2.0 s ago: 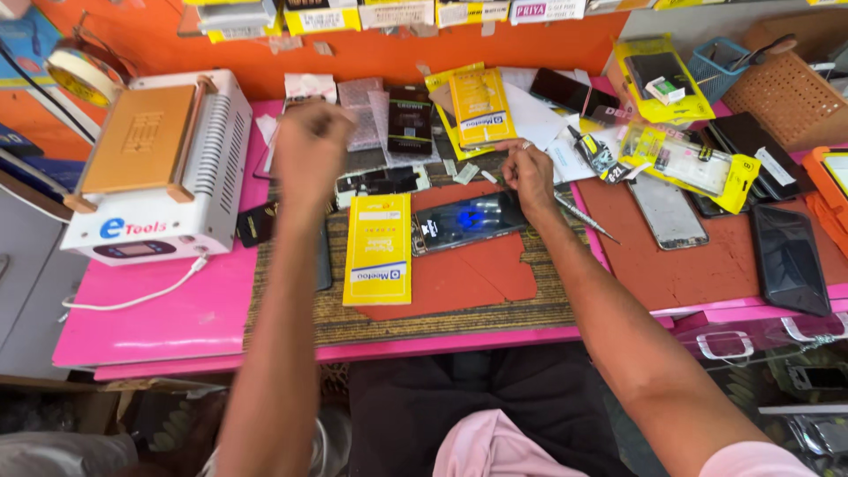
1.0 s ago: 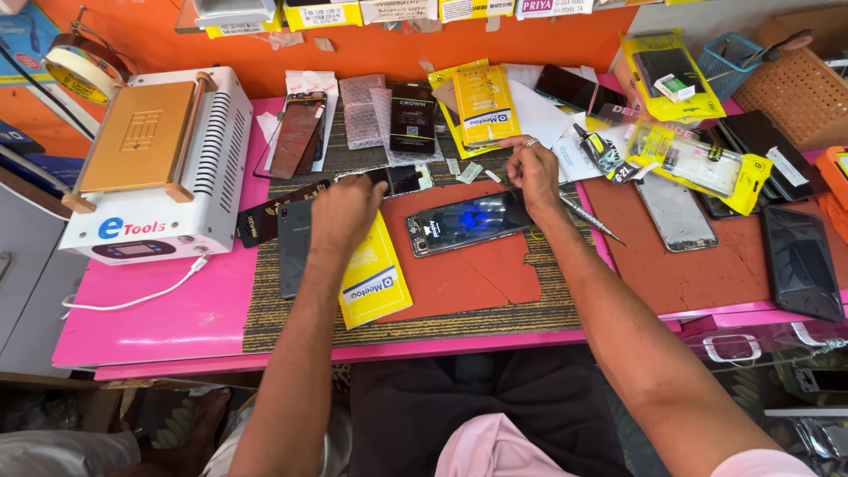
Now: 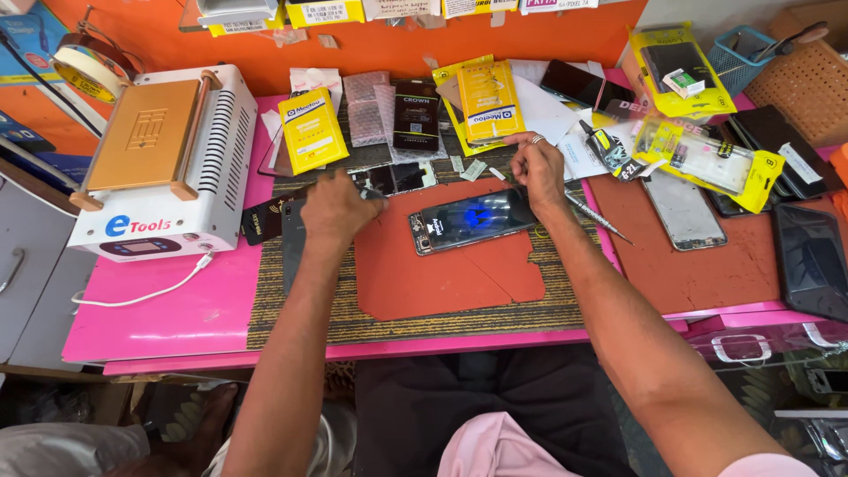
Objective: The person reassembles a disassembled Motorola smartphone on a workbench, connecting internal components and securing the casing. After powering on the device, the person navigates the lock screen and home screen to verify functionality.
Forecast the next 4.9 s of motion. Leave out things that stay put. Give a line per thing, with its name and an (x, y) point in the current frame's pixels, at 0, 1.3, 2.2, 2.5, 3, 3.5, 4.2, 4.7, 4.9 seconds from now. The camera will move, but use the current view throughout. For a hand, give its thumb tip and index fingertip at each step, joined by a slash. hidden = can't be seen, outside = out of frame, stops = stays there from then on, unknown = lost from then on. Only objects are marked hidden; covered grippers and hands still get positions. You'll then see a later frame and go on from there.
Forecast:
white phone screen assembly with black parts: (391, 179) (393, 169) (395, 191) (395, 193) (404, 194) stops
left hand: (384, 206)/(344, 184) (357, 187)/(368, 134) (352, 210)/(364, 148) (362, 200)/(367, 139) (385, 183)/(382, 181) (379, 187)/(376, 185) stops

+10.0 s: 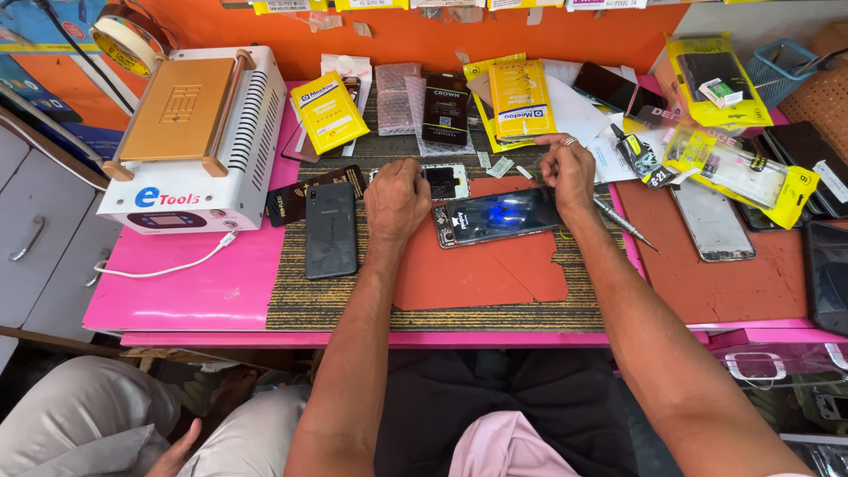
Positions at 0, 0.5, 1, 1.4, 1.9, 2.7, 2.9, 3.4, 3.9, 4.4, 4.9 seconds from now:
right hand: (559, 147)/(540, 143) (558, 149)/(539, 142) (558, 149)/(539, 142) (558, 147)/(539, 143) (558, 148)/(539, 142) (555, 149)/(536, 144) (558, 148)/(539, 143) (564, 147)/(544, 141) (564, 147)/(545, 141) (565, 147)/(545, 141) (637, 106)/(634, 97)

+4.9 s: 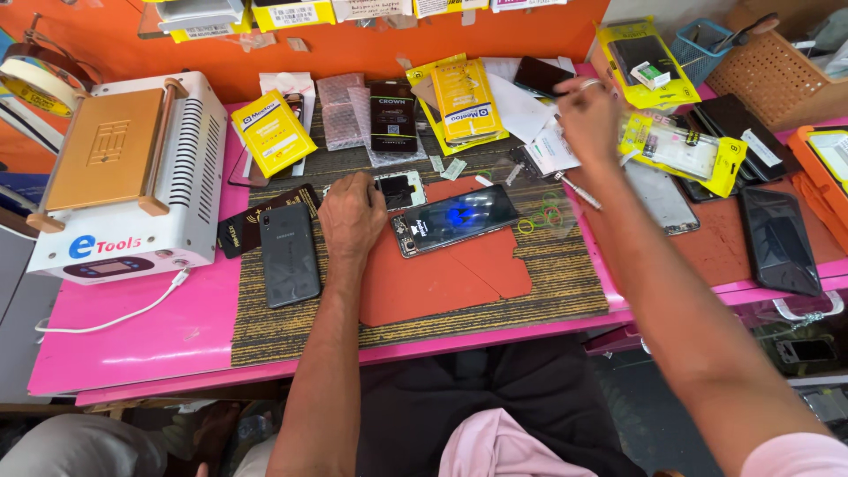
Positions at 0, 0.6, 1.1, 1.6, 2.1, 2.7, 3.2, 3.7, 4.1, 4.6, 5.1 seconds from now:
clear Delta Edge film with red lettering: (589, 100) (595, 99) (449, 183) (271, 267) (242, 279) hidden hidden hidden hidden hidden hidden
clear plastic wrapper: (551, 215) (551, 215) (551, 215) (551, 215) (551, 215) (551, 215) (551, 215) (551, 215) (532, 185) (827, 43) hidden
left hand: (372, 189)/(369, 185) (370, 190)/(366, 187) (366, 192)/(362, 189) (387, 200)/(373, 193) (374, 209)/(352, 197) (336, 206)/(331, 205) (346, 200)/(343, 199) (371, 191)/(368, 190) stops
right hand: (564, 99)/(560, 91) (621, 111)/(623, 107) (456, 160)/(440, 147) (284, 237)/(261, 222) (249, 237)/(247, 224) (515, 141)/(515, 112) (644, 107)/(649, 101) (653, 142)/(659, 123) (550, 199)/(557, 174) (818, 71)/outside (546, 141)/(540, 134)

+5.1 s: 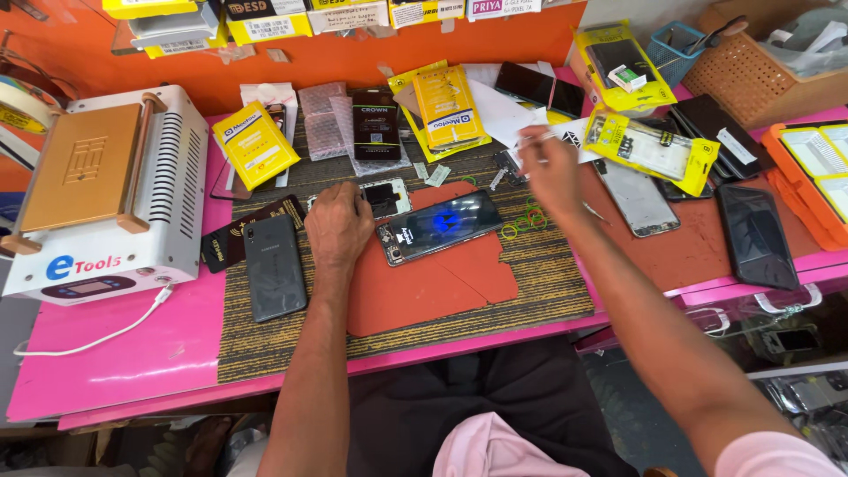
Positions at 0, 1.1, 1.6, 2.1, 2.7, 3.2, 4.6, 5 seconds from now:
Motorola smartphone with blue boot logo: (440, 227) (440, 227) (440, 227) (440, 227) (440, 227) (440, 227) (435, 207) (436, 218)
left hand: (359, 198)/(354, 196) (354, 196)/(350, 195) (354, 198)/(349, 197) (354, 200)/(349, 198) (353, 198)/(350, 197) (357, 199)/(352, 196) (446, 233)/(419, 150) (447, 243)/(434, 161)
right hand: (528, 142)/(523, 136) (497, 153)/(492, 154) (494, 155)/(490, 157) stops

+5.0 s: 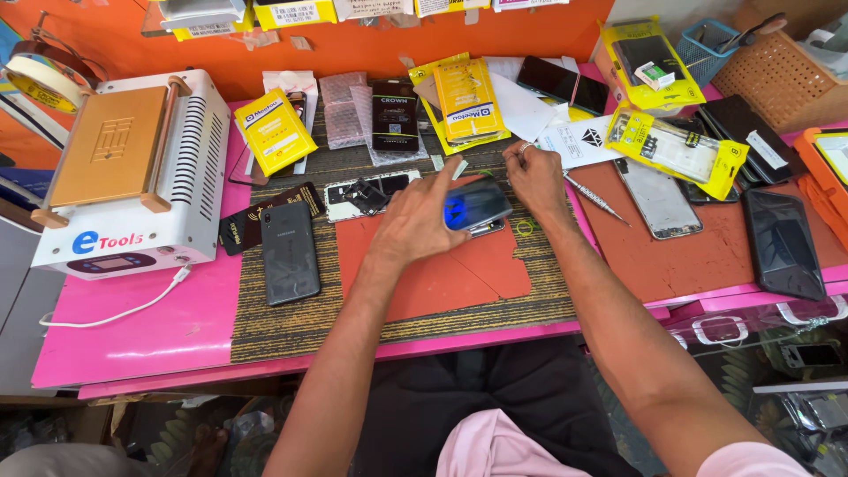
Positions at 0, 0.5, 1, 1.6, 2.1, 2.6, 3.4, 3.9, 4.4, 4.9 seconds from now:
Motorola smartphone with blue boot logo: (453, 211) (458, 218) (457, 215) (457, 213) (457, 218) (452, 161) (453, 165) (455, 163) (443, 159) (438, 151)
left hand: (463, 237)/(454, 154) (468, 252)/(463, 170) (437, 259)/(419, 176) (433, 254)/(415, 177) (433, 255)/(422, 177) (459, 210)/(402, 155) (467, 212)/(411, 162) (476, 218)/(419, 177) (411, 158)/(430, 158) (407, 153)/(426, 147)
right hand: (510, 153)/(507, 152) (509, 153)/(505, 152) (507, 165)/(508, 159) (494, 178)/(499, 180) (490, 182)/(496, 187) (490, 145)/(479, 142) (479, 159)/(478, 139) (476, 153)/(475, 128) (463, 149)/(469, 115) (470, 139)/(459, 124)

